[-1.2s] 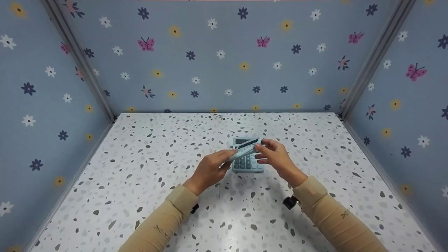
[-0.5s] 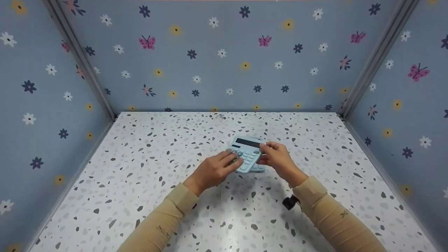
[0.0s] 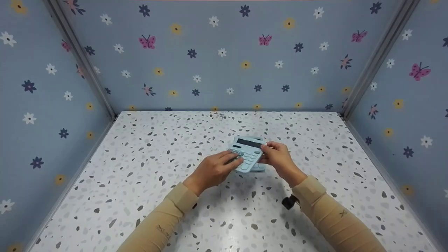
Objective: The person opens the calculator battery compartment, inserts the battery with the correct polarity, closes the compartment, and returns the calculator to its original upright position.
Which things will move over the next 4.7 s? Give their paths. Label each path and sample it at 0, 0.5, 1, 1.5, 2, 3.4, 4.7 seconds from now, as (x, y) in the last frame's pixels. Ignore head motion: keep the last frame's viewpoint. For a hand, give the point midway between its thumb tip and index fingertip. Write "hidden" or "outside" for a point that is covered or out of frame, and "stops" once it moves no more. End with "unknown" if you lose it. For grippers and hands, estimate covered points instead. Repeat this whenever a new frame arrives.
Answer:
light blue calculator: (246, 154) (245, 153) (245, 152) (242, 151) (237, 147) (216, 141) (207, 153)
left hand: (234, 160) (233, 158) (228, 151) (227, 154) (223, 151) (206, 147) (200, 159)
right hand: (255, 143) (258, 141) (259, 138) (256, 136) (252, 133) (227, 134) (217, 150)

